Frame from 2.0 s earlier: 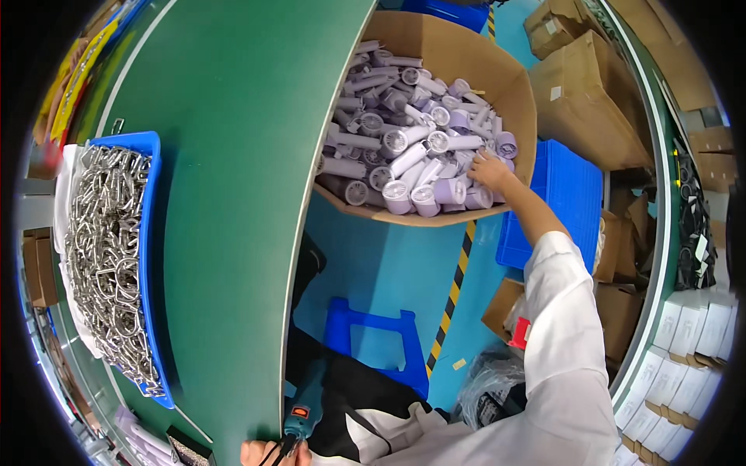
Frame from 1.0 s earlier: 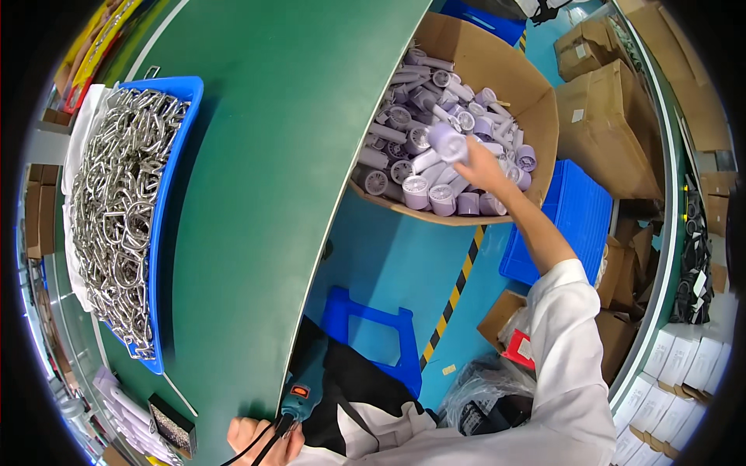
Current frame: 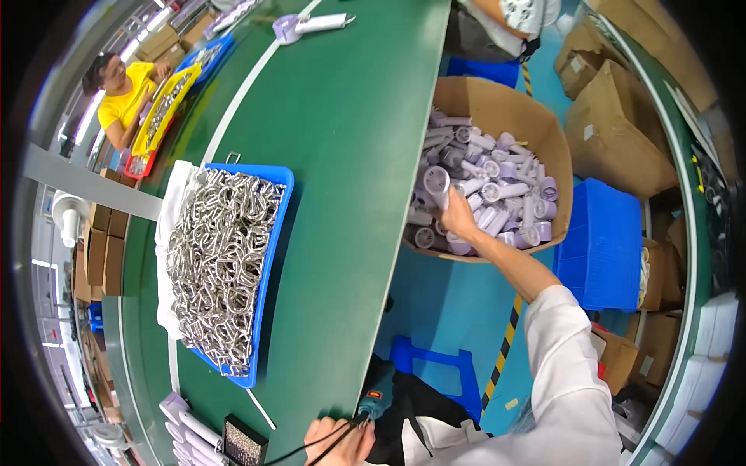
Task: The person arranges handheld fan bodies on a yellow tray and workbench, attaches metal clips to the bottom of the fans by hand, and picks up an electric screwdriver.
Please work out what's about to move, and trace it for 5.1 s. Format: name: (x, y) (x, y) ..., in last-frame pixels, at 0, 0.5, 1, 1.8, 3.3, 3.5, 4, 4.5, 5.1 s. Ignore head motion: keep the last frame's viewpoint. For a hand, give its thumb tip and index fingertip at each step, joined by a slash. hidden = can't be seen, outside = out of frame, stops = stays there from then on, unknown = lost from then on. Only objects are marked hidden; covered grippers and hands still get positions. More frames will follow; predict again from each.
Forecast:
lilac handheld fan with metal clip: (441, 193) (551, 428) outside (186, 387) (181, 408) stops
lilac handheld fan without clip: hidden (500, 373) outside outside stops
left hand: (366, 423)/(363, 423) outside/(398, 444) outside outside outside unknown
right hand: (433, 210)/(446, 191) (515, 427)/(526, 402) outside (195, 376)/(195, 349) (196, 451)/(188, 438) unknown

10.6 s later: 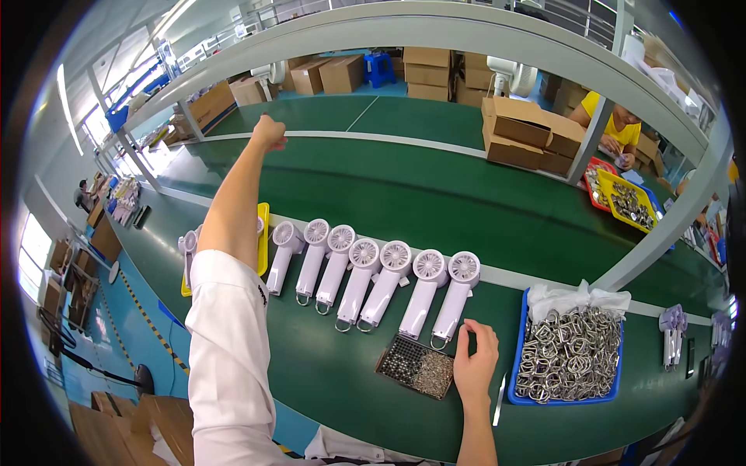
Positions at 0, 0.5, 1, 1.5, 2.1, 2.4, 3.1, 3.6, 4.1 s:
left hand: (280, 128)/(271, 121) (301, 134)/(295, 115) (405, 370)/(421, 333) (393, 402)/(415, 361) (407, 396)/(427, 365) (404, 394)/(423, 363) (402, 393)/(418, 367) (303, 129)/(301, 121) (371, 296)/(372, 290)
right hand: (464, 331)/(467, 325) (483, 327)/(485, 322) (480, 323)/(478, 322) (470, 330)/(467, 329) (488, 336)/(482, 336) (480, 330)/(475, 331) (476, 328)/(472, 330) (483, 322)/(478, 322) (480, 328)/(476, 329)

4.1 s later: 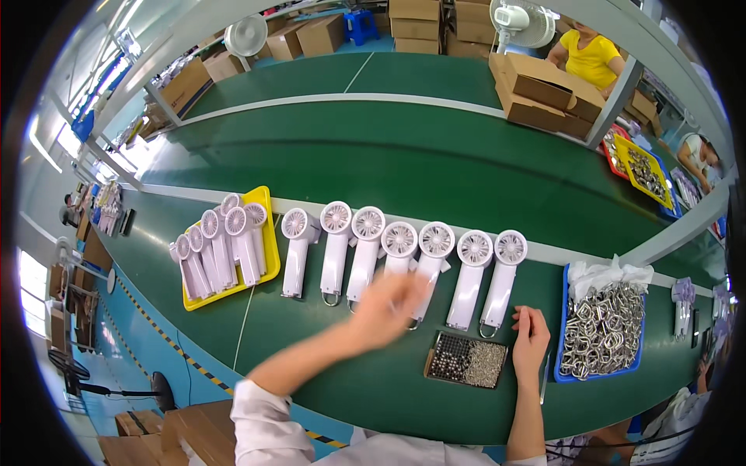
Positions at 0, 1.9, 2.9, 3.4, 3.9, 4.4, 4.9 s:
teal corded electric screwdriver: hidden hidden hidden hidden (519, 436) (533, 454) (581, 444)
left hand: (420, 292)/(419, 285) (437, 335)/(436, 330) (415, 335)/(420, 336) (429, 347)/(430, 348) (420, 317)/(422, 297) (449, 335)/(457, 314) (455, 331)/(459, 319)

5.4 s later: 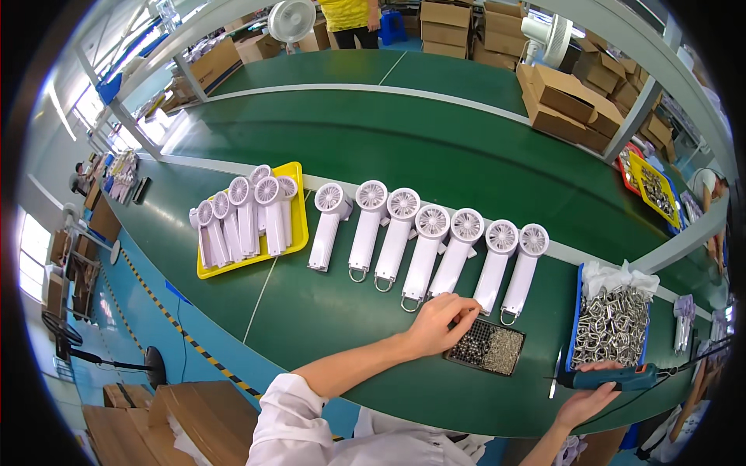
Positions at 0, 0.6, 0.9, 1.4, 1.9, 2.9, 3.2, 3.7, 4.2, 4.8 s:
lilac handheld fan with metal clip: (494, 266) (494, 266) (494, 266) (494, 266) (494, 266) (494, 266) (488, 258) (468, 257) (470, 289) (476, 304)
teal corded electric screwdriver: (608, 379) (611, 372) (610, 367) (608, 372) (624, 381) (636, 358) (627, 361) (616, 338) (629, 343) (622, 363)
left hand: (473, 315)/(476, 307) (471, 316)/(474, 310) (470, 317)/(473, 310) (468, 317)/(472, 312) (468, 317)/(473, 311) (522, 328)/(531, 309) (484, 295)/(485, 263) (479, 273)/(458, 248) (486, 296)/(475, 296) (484, 316)/(485, 312)
right hand: (613, 380)/(616, 361) (606, 357)/(621, 355) (605, 352)/(614, 350) (589, 360)/(597, 353) (623, 358)/(625, 355) (643, 334)/(637, 330) (620, 336)/(624, 333) (606, 316)/(608, 316) (636, 335)/(635, 315) (631, 353)/(632, 329)

